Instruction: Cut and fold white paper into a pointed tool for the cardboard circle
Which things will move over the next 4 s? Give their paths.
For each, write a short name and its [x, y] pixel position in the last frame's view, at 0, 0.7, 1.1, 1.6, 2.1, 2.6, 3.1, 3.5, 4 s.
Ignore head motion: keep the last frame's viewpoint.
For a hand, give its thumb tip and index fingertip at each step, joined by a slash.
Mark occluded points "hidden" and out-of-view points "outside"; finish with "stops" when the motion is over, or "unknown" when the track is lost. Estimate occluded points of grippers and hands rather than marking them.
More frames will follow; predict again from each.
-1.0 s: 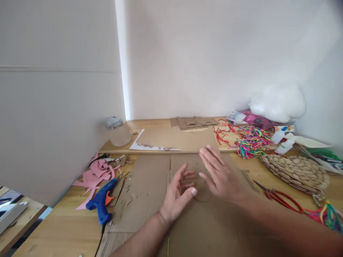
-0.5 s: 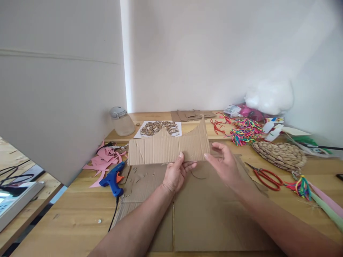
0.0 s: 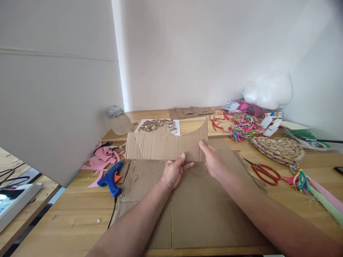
cardboard piece with green printed side: [167, 146] [167, 143] [168, 142] [168, 142] [268, 111] [258, 118] [250, 120] [212, 129] [196, 133]
left hand: [186, 154]/[187, 157] [182, 151]/[182, 156] [185, 154]/[184, 153] [187, 155]/[185, 156] [188, 157]/[187, 154] [188, 158]/[186, 155] [187, 157]/[187, 161] [190, 160]/[189, 163] [185, 153]/[182, 148]
right hand: [200, 141]/[194, 144] [196, 146]/[195, 150] [194, 150]/[193, 152] [196, 148]/[199, 152] [210, 144]/[218, 147] [208, 144]/[216, 150] [205, 147]/[212, 153] [185, 165]/[192, 175] [214, 133]/[213, 135]

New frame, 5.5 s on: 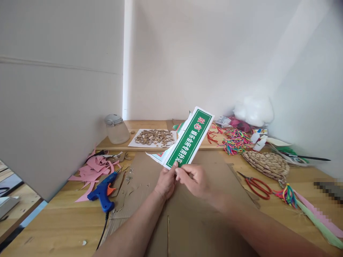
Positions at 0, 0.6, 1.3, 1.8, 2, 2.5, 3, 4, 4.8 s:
cardboard piece with green printed side: [186, 139] [210, 143] [219, 137] [208, 138] [204, 139] [210, 152] [210, 149] [211, 144] [180, 155]
left hand: [180, 161]/[182, 161] [176, 160]/[181, 161] [176, 163]/[181, 162] [186, 169]/[187, 174] [186, 169]/[186, 172] [186, 170]/[188, 169] [187, 171]/[188, 171] [186, 171]/[185, 158] [158, 155]/[167, 153]
right hand: [178, 170]/[180, 181] [201, 159]/[198, 163] [208, 156]/[206, 159] unknown

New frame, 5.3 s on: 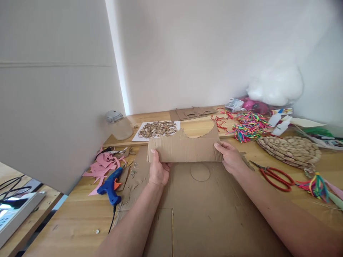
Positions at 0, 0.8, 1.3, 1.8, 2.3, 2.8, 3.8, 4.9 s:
cardboard piece with green printed side: [185, 149] [184, 144] [205, 164] [209, 164] [201, 161] [178, 143] [173, 147] [161, 150]
small cardboard circle: [200, 172] [200, 172] [200, 172] [200, 172] [200, 172] [200, 172] [200, 172] [197, 163]
left hand: [153, 149]/[159, 145] [167, 150]/[166, 150] [198, 178]/[195, 169] [200, 185]/[193, 181] [199, 176]/[194, 164] [164, 149]/[169, 149] [178, 156]/[177, 159] [176, 154]/[175, 156]
right hand: [214, 144]/[215, 145] [214, 143]/[213, 143] [223, 137]/[208, 142] [216, 143]/[205, 145] [216, 143]/[208, 143] [202, 158]/[205, 161] [203, 152]/[206, 157] [202, 160]/[202, 156]

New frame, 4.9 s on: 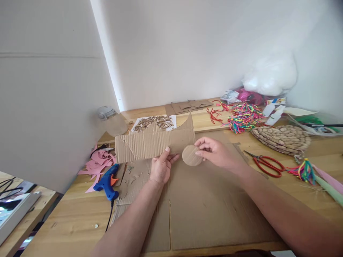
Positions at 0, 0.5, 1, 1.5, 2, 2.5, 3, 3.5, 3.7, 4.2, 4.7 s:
cardboard piece with green printed side: [156, 144] [163, 144] [163, 145] [159, 147] [162, 147] [162, 146] [161, 147] [163, 146] [168, 149] [166, 160] [165, 162]
small cardboard circle: [192, 156] [193, 146] [193, 148] [186, 152] [188, 153] [188, 153] [187, 153] [193, 149] [194, 150] [192, 157] [191, 159]
left hand: [171, 148]/[171, 150] [175, 150]/[178, 150] [178, 151]/[178, 150] [182, 154]/[175, 146] [182, 155]/[177, 147] [182, 154]/[177, 147] [183, 155]/[178, 148] [192, 163]/[192, 168] [199, 171]/[203, 183] [202, 175]/[209, 174] [199, 177]/[201, 179]
right hand: [197, 153]/[197, 148] [199, 143]/[202, 142] [198, 145]/[202, 145] [197, 145]/[201, 141] [193, 151]/[191, 146] [193, 151]/[192, 147] [194, 150]/[193, 147] [198, 147]/[196, 144] [199, 148]/[198, 144] [197, 154]/[196, 150] [195, 157]/[195, 153]

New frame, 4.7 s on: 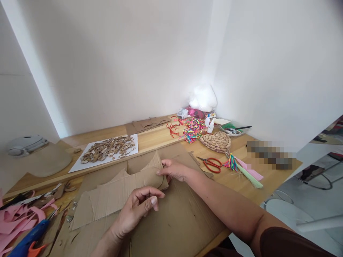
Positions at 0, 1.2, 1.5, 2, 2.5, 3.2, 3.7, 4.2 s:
left hand: [157, 196]/[162, 197] [161, 196]/[166, 193] [148, 183]/[151, 176] [141, 180]/[145, 171] [140, 180]/[146, 172] [137, 179]/[140, 168] [139, 179]/[140, 169] [141, 178]/[140, 170]
right hand: [155, 174]/[156, 170] [153, 176]/[157, 172] [155, 177]/[159, 173] [162, 166]/[170, 169] [161, 161]/[166, 163] stops

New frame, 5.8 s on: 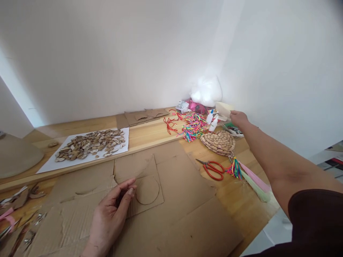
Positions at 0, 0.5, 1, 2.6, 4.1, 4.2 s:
white paper sheet: [225, 110] [263, 98] [184, 149] [155, 204] [151, 157] [153, 162]
left hand: [132, 191]/[132, 181] [131, 191]/[131, 180] [138, 234]/[145, 180] unknown
right hand: [230, 116]/[228, 114] [264, 93]/[265, 91] [195, 148]/[192, 137] outside [165, 155]/[166, 149] [165, 158]/[165, 151]

